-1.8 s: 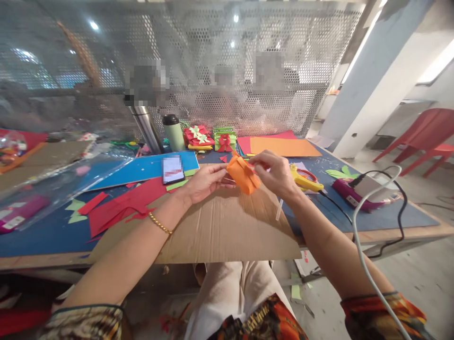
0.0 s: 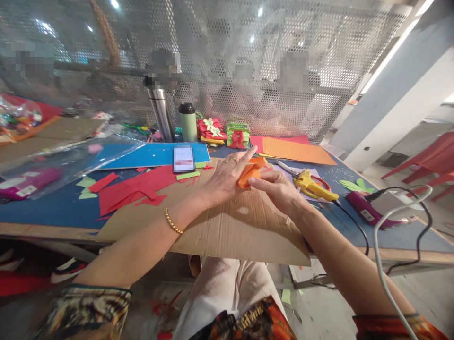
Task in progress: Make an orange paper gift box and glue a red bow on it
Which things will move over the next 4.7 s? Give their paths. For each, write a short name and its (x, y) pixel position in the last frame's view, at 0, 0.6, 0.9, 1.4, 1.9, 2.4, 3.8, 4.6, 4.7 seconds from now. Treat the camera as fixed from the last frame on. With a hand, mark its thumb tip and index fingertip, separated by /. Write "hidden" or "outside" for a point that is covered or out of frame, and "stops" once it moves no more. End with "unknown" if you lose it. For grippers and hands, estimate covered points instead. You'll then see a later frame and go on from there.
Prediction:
orange paper gift box: (251, 172) (254, 164) (254, 165) (253, 166) stops
left hand: (245, 180)/(253, 146) (253, 179)/(242, 151) (255, 178)/(244, 150) (255, 176)/(245, 149) (254, 174)/(246, 148) (255, 175)/(245, 152) (250, 174)/(249, 154) (255, 186)/(252, 153) (253, 183)/(254, 152)
right hand: (242, 177)/(239, 183) (245, 167)/(241, 170) (245, 168)/(239, 175) (246, 167)/(241, 177) (246, 168)/(240, 175) (247, 166)/(245, 173) (243, 173)/(241, 176) (246, 169)/(243, 174) (248, 167)/(245, 172)

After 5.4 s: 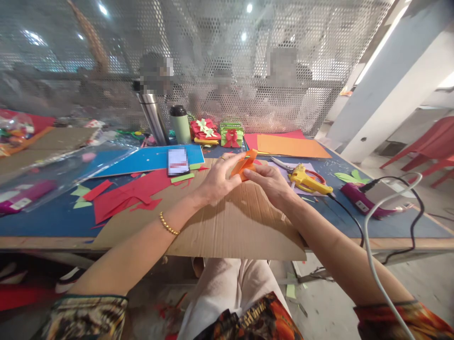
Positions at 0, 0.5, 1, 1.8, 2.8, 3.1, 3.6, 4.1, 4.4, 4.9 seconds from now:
orange paper gift box: (244, 164) (246, 163) (249, 165) (248, 165) (240, 163) (237, 161) (241, 165) (244, 163) (242, 170) (244, 177)
left hand: (233, 171)/(240, 152) (235, 171)/(241, 151) (238, 174)/(246, 157) (240, 175)/(248, 155) (233, 168)/(237, 164) (231, 163)/(234, 159) (232, 162)/(230, 160) (232, 159)/(231, 149) (231, 161)/(229, 158) (238, 170)/(236, 168)
right hand: (236, 167)/(233, 175) (238, 167)/(234, 175) (235, 172)/(235, 170) (240, 170)/(239, 171) (234, 174)/(233, 164) (242, 165)/(240, 159) (234, 168)/(239, 151) (240, 168)/(247, 142) (246, 156)/(242, 148) (238, 166)/(239, 157)

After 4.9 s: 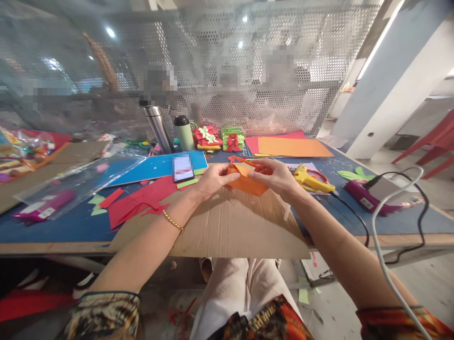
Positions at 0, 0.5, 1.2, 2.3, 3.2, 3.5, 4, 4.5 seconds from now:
left hand: (239, 173)/(238, 171) (235, 166)/(237, 171) (228, 170)/(233, 172) (230, 168)/(227, 172) (245, 177)/(243, 176) (240, 174)/(238, 177) (239, 174)/(236, 176) (238, 175)/(235, 174)
right hand: (240, 169)/(240, 160) (240, 171)/(236, 166) (240, 171)/(235, 170) (240, 165)/(238, 169) (242, 168)/(242, 166) (241, 169)/(239, 164) (243, 168)/(242, 168) (240, 168)/(241, 168)

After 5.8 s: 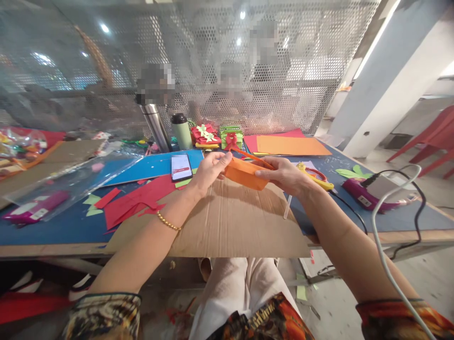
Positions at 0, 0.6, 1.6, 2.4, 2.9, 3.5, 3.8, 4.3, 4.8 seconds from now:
left hand: (226, 149)/(223, 156) (227, 158)/(232, 162) (225, 161)/(230, 162) (226, 162)/(231, 163) (229, 162)/(226, 165) (228, 165)/(228, 169) (228, 164)/(227, 169) (228, 157)/(225, 163) (234, 162)/(233, 163)
right hand: (246, 170)/(241, 164) (243, 166)/(236, 158) (249, 156)/(243, 150) (246, 156)/(242, 162) (243, 163)/(243, 165) (248, 158)/(253, 167) (252, 153)/(251, 162) (243, 167)/(239, 164) (248, 157)/(247, 161)

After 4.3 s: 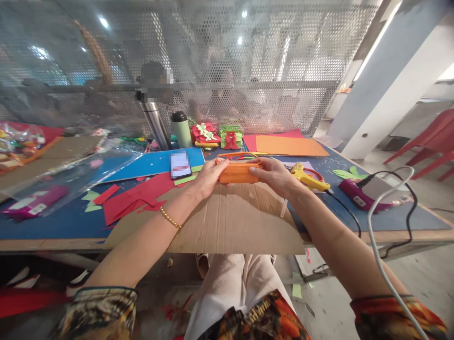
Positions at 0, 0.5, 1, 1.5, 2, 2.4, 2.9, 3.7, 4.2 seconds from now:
orange paper gift box: (238, 172) (242, 168) (239, 161) (238, 163) (228, 169) (230, 172) (229, 167) stops
left hand: (227, 155)/(224, 162) (232, 161)/(231, 162) (219, 157)/(225, 157) (218, 158)/(225, 157) (216, 152)/(221, 158) (217, 158)/(221, 159) (214, 152)/(216, 153) (216, 153)/(217, 154) (217, 154)/(219, 155)
right hand: (241, 166)/(238, 163) (246, 156)/(245, 160) (252, 157)/(241, 150) (246, 163)/(237, 150) (235, 178)/(232, 160) (233, 177)/(227, 160) (238, 165)/(235, 169) (239, 165)/(236, 167) (242, 162)/(237, 166)

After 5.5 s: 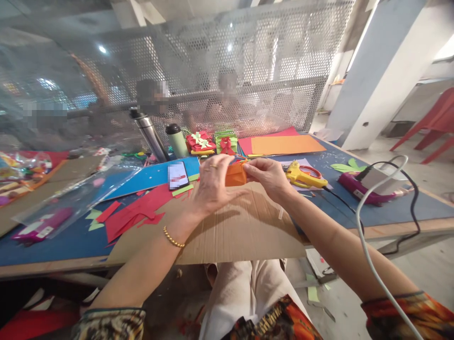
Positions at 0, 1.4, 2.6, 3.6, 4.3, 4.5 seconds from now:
left hand: (243, 185)/(228, 158) (241, 185)/(234, 164) (196, 151)/(188, 145) (218, 177)/(219, 160) (218, 178)/(218, 170) (218, 177)/(217, 170)
right hand: (236, 163)/(238, 168) (231, 167)/(234, 170) (234, 172)/(236, 160) (232, 173)/(231, 167) unknown

